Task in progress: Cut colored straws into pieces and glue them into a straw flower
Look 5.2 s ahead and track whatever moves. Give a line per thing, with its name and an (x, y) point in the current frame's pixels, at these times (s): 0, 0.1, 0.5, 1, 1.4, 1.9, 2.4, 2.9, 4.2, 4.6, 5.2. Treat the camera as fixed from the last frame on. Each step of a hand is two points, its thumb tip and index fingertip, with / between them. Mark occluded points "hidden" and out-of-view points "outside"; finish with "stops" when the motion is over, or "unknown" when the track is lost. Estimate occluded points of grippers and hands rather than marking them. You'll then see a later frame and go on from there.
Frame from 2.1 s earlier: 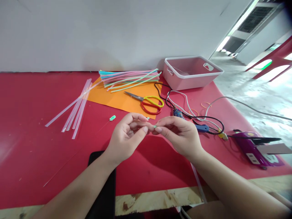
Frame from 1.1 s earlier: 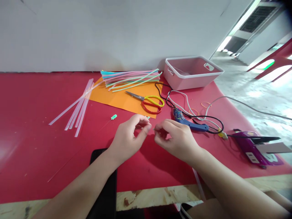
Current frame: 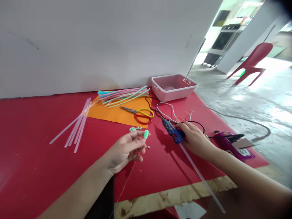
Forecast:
green straw flower on a wire stem: (146, 134) (145, 135) (150, 144) (149, 146) (150, 146) (151, 144) (151, 145) (152, 148) stops
blue hot glue gun: (173, 132) (181, 134) (186, 150) (185, 160) (188, 161) (191, 159) (191, 161) (194, 164) (192, 166) stops
left hand: (148, 142)/(146, 136) (147, 141)/(144, 138) (150, 150)/(146, 151) (149, 152)/(146, 156) (150, 153)/(146, 153) (147, 150)/(144, 148) (149, 151)/(147, 154) (150, 152)/(147, 156) (150, 150)/(146, 155) (150, 149)/(148, 159) (149, 151)/(146, 158)
right hand: (183, 137)/(175, 129) (185, 140)/(179, 132) (181, 154)/(178, 152) (183, 162)/(179, 154) (186, 163)/(183, 156) (189, 162)/(182, 152) (190, 163)/(185, 155) (191, 165)/(185, 155) (191, 158)/(183, 154) (189, 157)/(185, 154) (192, 168)/(188, 158)

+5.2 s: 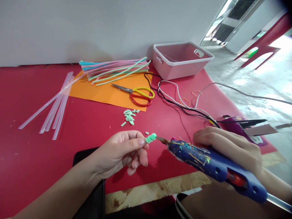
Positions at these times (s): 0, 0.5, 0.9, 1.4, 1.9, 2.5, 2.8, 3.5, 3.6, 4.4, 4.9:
green straw flower on a wire stem: (151, 138) (151, 139) (151, 139) (151, 141) (152, 141) (153, 141) (153, 141) (156, 145) (155, 145) (152, 139) (152, 140)
blue hot glue gun: (214, 167) (215, 167) (215, 166) (215, 167) (217, 169) (219, 169) (222, 170) (226, 170) (220, 172) (218, 168) (218, 168)
left hand: (147, 141)/(143, 149) (147, 142)/(141, 149) (148, 144)/(141, 150) (152, 148)/(141, 152) (152, 148)/(142, 151) (152, 147)/(145, 152) (151, 148)/(148, 152) (152, 148)/(144, 152) (153, 147)/(144, 152) stops
right hand: (210, 166)/(199, 150) (212, 167)/(200, 150) (213, 166)/(200, 150) (212, 163)/(200, 151) (218, 175)/(202, 151) (217, 168)/(204, 153) (214, 155)/(207, 154) (213, 164)/(200, 145) (215, 170)/(199, 149) (219, 170)/(204, 152) (218, 168)/(205, 153)

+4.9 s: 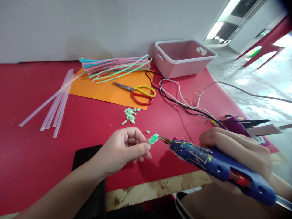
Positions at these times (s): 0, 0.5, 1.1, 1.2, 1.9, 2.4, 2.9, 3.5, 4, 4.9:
green straw flower on a wire stem: (153, 139) (154, 137) (154, 140) (154, 139) (152, 132) (157, 139) (159, 142) (155, 139) (152, 136) (152, 135)
blue hot glue gun: (220, 168) (220, 160) (213, 161) (212, 161) (205, 161) (221, 160) (222, 156) (210, 166) (196, 160) (190, 155)
left hand: (152, 145)/(143, 147) (151, 141)/(147, 146) (151, 148)/(146, 151) (151, 145)/(145, 149) (148, 136)/(144, 143) (152, 142)/(147, 149) (155, 145)/(152, 152) (151, 142)/(149, 152) (148, 139)/(147, 151) (148, 138)/(147, 152)
right hand: (220, 168)/(206, 152) (204, 152)/(201, 146) (201, 157)/(197, 147) (201, 158)/(195, 145) (201, 154)/(190, 142) (206, 153)/(200, 145) (205, 151)/(197, 143) (210, 157)/(195, 144) (200, 149)/(188, 143) (199, 139)/(186, 138)

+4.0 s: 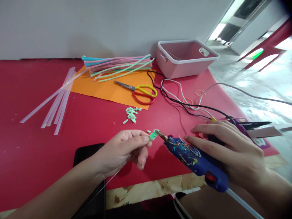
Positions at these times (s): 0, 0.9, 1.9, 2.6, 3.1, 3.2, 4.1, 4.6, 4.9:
green straw flower on a wire stem: (154, 135) (153, 134) (153, 134) (153, 135) (128, 110) (130, 111) (126, 109) (134, 115) (138, 117)
blue hot glue gun: (197, 160) (191, 155) (196, 153) (192, 142) (181, 121) (197, 118) stops
small green straw piece: (149, 131) (149, 131) (149, 131) (149, 131) (149, 131) (149, 131) (147, 117) (145, 105) (147, 107)
left hand: (150, 138)/(149, 150) (150, 137)/(148, 151) (151, 138)/(144, 147) (153, 142)/(145, 147) (133, 118)/(129, 122) (133, 119)/(129, 122) (129, 116)/(126, 121) (135, 120)/(134, 126) (138, 122)/(136, 129)
right hand: (201, 149)/(190, 143) (201, 139)/(188, 138) (198, 141)/(186, 138) (194, 136)/(187, 132) (193, 119)/(180, 113) (178, 124)/(170, 122) (150, 128)/(152, 131) (144, 107)/(146, 102) (151, 108)/(153, 105)

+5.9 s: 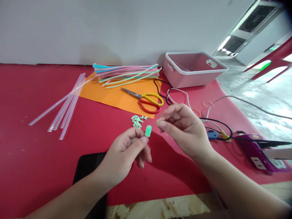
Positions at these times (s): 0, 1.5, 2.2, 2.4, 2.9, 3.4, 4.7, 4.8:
green straw flower on a wire stem: (148, 131) (151, 136) (150, 136) (150, 136) (151, 137) (152, 138) (149, 132) (149, 132)
small green straw piece: (158, 123) (152, 131) (153, 131) (153, 132) (154, 133) (154, 133) (152, 127) (153, 128)
left hand: (147, 136)/(144, 144) (148, 141)/(146, 146) (147, 142)/(144, 148) (148, 142)/(144, 148) (148, 144)/(147, 149) (148, 144)/(148, 149) (148, 134)/(148, 141) (148, 135)/(147, 139)
right hand: (160, 124)/(167, 117) (159, 130)/(154, 130) (158, 132)/(157, 131) (157, 132)/(157, 129) (157, 134)/(158, 133) (158, 134)/(159, 133) (170, 120)/(169, 131) (164, 125)/(163, 126)

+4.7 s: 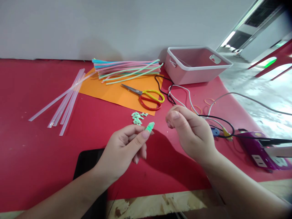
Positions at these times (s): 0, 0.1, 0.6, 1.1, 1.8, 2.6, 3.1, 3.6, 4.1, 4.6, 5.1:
green straw flower on a wire stem: (150, 128) (150, 128) (151, 130) (151, 131) (151, 132) (151, 133) (150, 131) (127, 111) (130, 113) (141, 120) (147, 127)
small green straw piece: (152, 123) (153, 124) (155, 127) (155, 128) (154, 128) (155, 130) (154, 128) hidden hidden hidden hidden
small green straw piece: hidden hidden hidden hidden hidden hidden hidden hidden hidden (155, 116) (157, 124)
left hand: (149, 130)/(149, 137) (149, 131)/(147, 135) (153, 137)/(147, 139) (152, 138)/(146, 140) (150, 140)/(148, 141) (149, 143)/(148, 142) (146, 138)/(144, 140) (128, 115)/(126, 129) (130, 117)/(130, 131) (140, 124)/(137, 136) (148, 132)/(143, 143)
right hand: (171, 116)/(170, 127) (165, 121)/(164, 122) (160, 130)/(160, 129) (161, 130)/(161, 132) (161, 130)/(161, 132) (161, 132)/(161, 133) (162, 134)/(159, 134) (150, 118)/(145, 116) (148, 114)/(146, 116) (159, 119)/(155, 111) (164, 122)/(160, 124)

